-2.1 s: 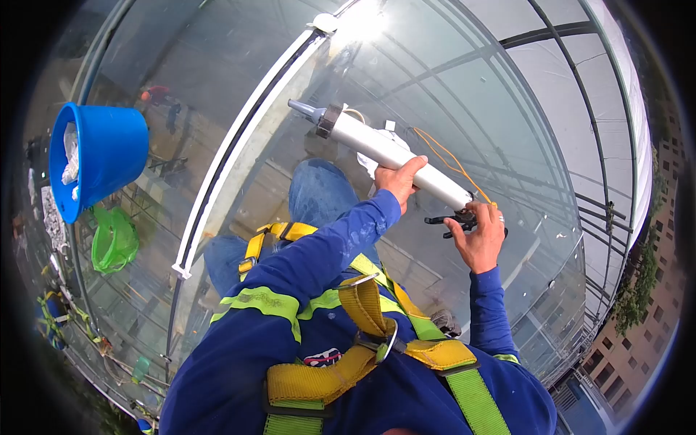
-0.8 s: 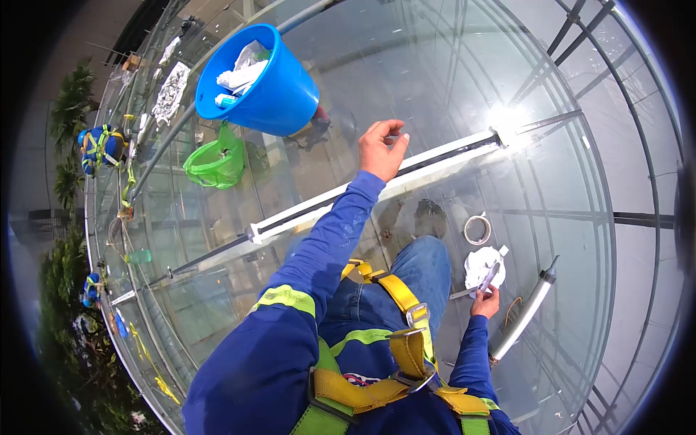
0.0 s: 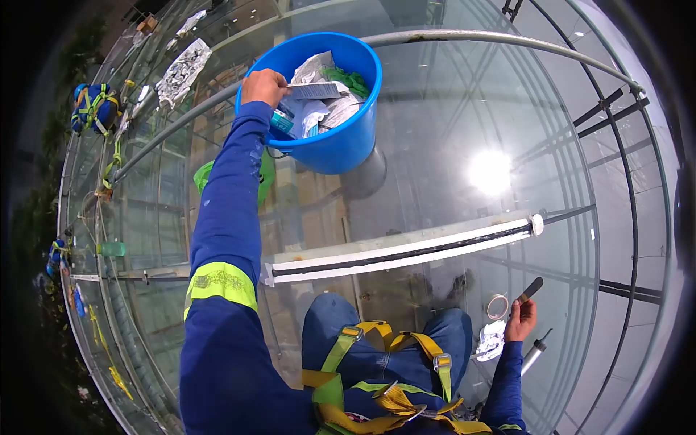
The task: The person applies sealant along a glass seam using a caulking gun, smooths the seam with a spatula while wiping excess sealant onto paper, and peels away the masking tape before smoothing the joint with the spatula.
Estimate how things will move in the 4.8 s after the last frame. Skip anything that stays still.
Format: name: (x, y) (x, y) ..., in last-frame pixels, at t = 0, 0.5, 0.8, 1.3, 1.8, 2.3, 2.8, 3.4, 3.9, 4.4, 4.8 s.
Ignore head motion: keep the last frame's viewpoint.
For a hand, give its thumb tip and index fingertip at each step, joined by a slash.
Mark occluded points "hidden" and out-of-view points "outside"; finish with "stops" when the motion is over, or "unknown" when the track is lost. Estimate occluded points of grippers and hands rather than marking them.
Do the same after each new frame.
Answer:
metal spatula: (530, 291) (487, 291) (396, 259) (494, 318) (551, 327) (498, 303) (485, 315) (473, 307) (471, 303) (478, 314) (446, 319)
folded newspaper scraps: (315, 90) (310, 88) (310, 92) (310, 94) (303, 84) hidden hidden hidden (294, 80) (303, 156) (453, 266)
left hand: (287, 92)/(284, 84) (274, 96)/(271, 93) (285, 105)/(286, 94) (287, 97)/(284, 89) (289, 103)/(287, 98) (297, 90)/(292, 85) (309, 95)/(301, 91) (279, 67)/(273, 74) (276, 88)/(263, 86) (304, 201)/(303, 176) (406, 307)/(433, 299)
right hand: (517, 304)/(520, 299) (478, 303)/(490, 294) (404, 275)/(420, 248) (477, 319)/(492, 296) (548, 317)/(561, 294) (482, 310)/(487, 300) (473, 324)/(479, 313) (469, 318)/(473, 310) (467, 314)/(471, 308) (473, 315)/(470, 311) (444, 321)/(445, 310)

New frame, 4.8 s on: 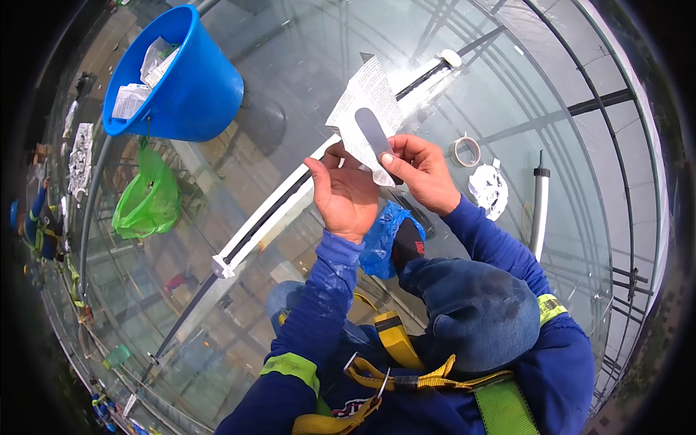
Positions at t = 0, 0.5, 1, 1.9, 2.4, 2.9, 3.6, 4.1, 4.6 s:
metal spatula: (376, 141) (426, 109) (368, 88) outside outside (85, 89) (112, 30) (124, 63) (226, 64)
folded newspaper scraps: (364, 109) (248, 150) (218, 208) (151, 163) (153, 58) stops
sealant-stained newspaper piece: hidden (372, 98) (370, 97) (191, 40) (128, 33) (93, 144) (92, 121) (102, 125) (106, 137)
left hand: (313, 159)/(344, 131) (225, 175)/(225, 161) (199, 222)/(197, 209) (124, 176)/(126, 162) (90, 82)/(123, 53) (93, 156)/(96, 147) (90, 152)/(91, 143) (119, 129)/(102, 122) (120, 140)/(108, 131)
right hand: (387, 159)/(380, 148) (407, 122)/(414, 115) (384, 86)/(378, 81) (204, 11)/(195, 18) (136, 12)/(136, 17) (101, 144)/(103, 123) (107, 101)/(109, 90) (123, 108)/(134, 89) (248, 73)/(237, 89)

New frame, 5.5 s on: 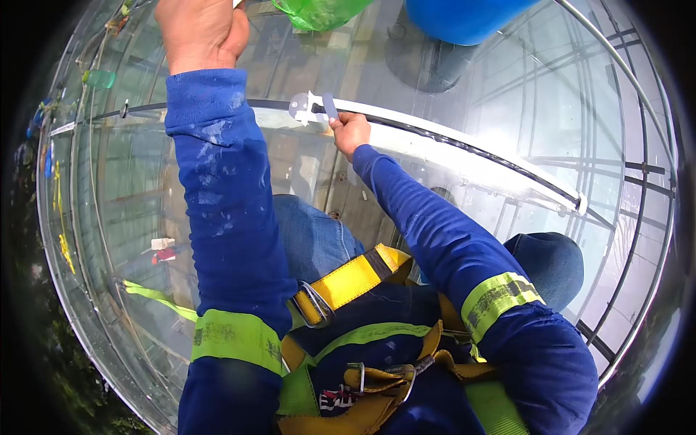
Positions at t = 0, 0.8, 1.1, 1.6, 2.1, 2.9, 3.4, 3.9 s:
metal spatula: (331, 109) (332, 117) (355, 120) (400, 129) (446, 145) (549, 180) (576, 211) (575, 203)
sealant-stained newspaper piece: (236, 3) (270, 16) hidden hidden hidden outside outside outside
right hand: (329, 122)/(335, 119) (331, 129)/(336, 132) (356, 132)/(360, 135) (400, 142)/(404, 144) (442, 156)/(445, 161) (552, 190)/(555, 191) (573, 221)/(575, 222) (569, 213)/(574, 209)

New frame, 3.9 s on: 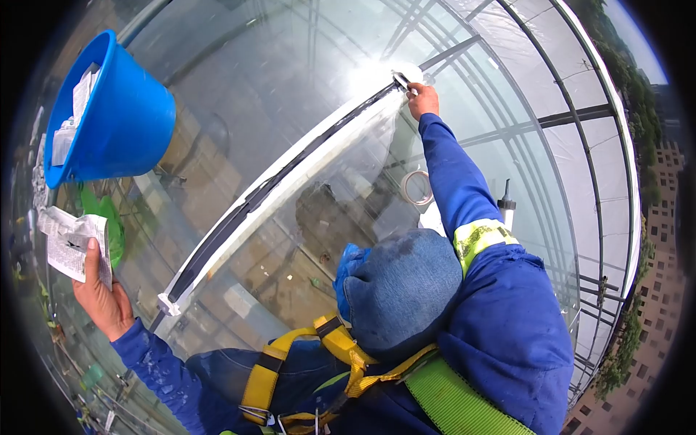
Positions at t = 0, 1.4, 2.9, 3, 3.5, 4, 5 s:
metal spatula: (403, 83) (279, 178) (260, 190) (252, 196) (207, 243) (263, 190) (285, 172)
sealant-stained newspaper piece: (76, 244) (84, 295) (86, 291) (89, 297) (106, 327) (102, 318) (102, 315)
left hand: (88, 244)/(81, 234) (94, 293)/(90, 289) (94, 289)/(86, 283) (96, 295)/(88, 289) (112, 325)/(105, 319) (107, 317)/(104, 310) (106, 315)/(105, 307)
right hand: (408, 96)/(408, 87) (280, 192)/(285, 184) (269, 198)/(269, 190) (261, 202)/(262, 196) (215, 248)/(215, 242) (273, 198)/(273, 193) (293, 185)/(289, 174)

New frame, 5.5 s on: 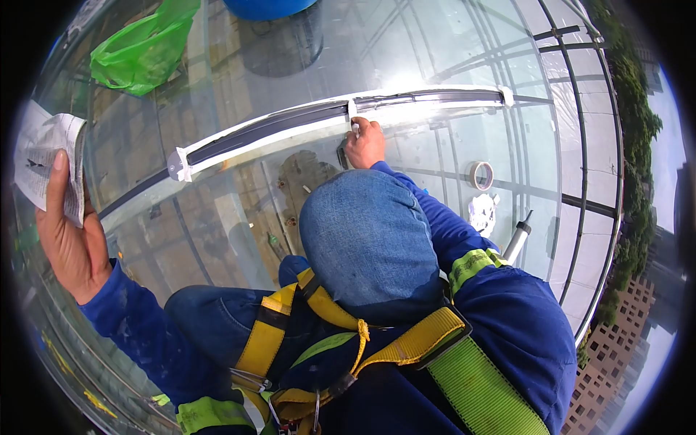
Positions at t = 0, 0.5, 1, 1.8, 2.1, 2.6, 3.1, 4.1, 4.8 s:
silver caulking gun: (514, 247) (514, 247) (514, 247) (514, 247) (514, 247) (514, 247) (514, 247) (514, 247) (535, 261)
metal spatula: (352, 114) (411, 105) (462, 112) (432, 122) (367, 105) (348, 118) (392, 117) (321, 143) (321, 143)
sealant-stained newspaper piece: (50, 161) (50, 141) hidden hidden (130, 33) (610, 108) (190, 3) (494, 75) (501, 136)
left hand: (58, 163)/(62, 152) (56, 144)/(64, 126) unknown
right hand: (352, 135)/(354, 121) (414, 117)/(417, 111) (469, 126)/(471, 121) (444, 132)/(445, 129) (384, 117)/(379, 110) (350, 130)/(354, 126) (392, 132)/(397, 130) (557, 168)/(559, 156) (513, 286)/(524, 289)

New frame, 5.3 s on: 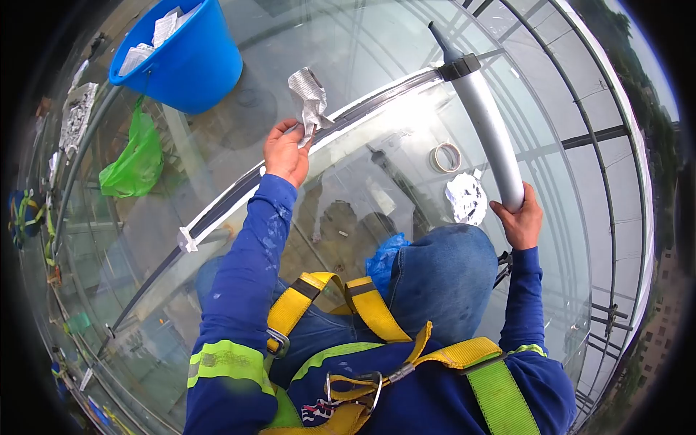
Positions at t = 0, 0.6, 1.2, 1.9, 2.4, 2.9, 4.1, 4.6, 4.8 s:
silver caulking gun: (494, 141) (415, 134) (389, 153) (381, 139) (368, 145) (338, 165) (284, 188) (279, 188) (341, 162)
sealant-stained newspaper piece: (310, 103) (345, 104) (388, 106) (402, 103) (389, 107) (360, 116) (311, 132) (314, 126) (349, 116)
left hand: (299, 126)/(296, 119) (367, 133)/(406, 116) (381, 127)/(404, 122) (391, 113)/(412, 114) (377, 120)/(399, 118) (350, 134)/(372, 129) (305, 152)/(325, 139) (306, 152)/(327, 137) (344, 138)/(367, 130)
right hand: (496, 203)/(517, 184) (489, 195)/(495, 153) (558, 254)/(552, 216) (527, 222)/(519, 206) (520, 224)/(511, 208) (510, 229)/(502, 202) (481, 207)/(517, 150) (501, 180)/(515, 130) (549, 183)/(564, 203)

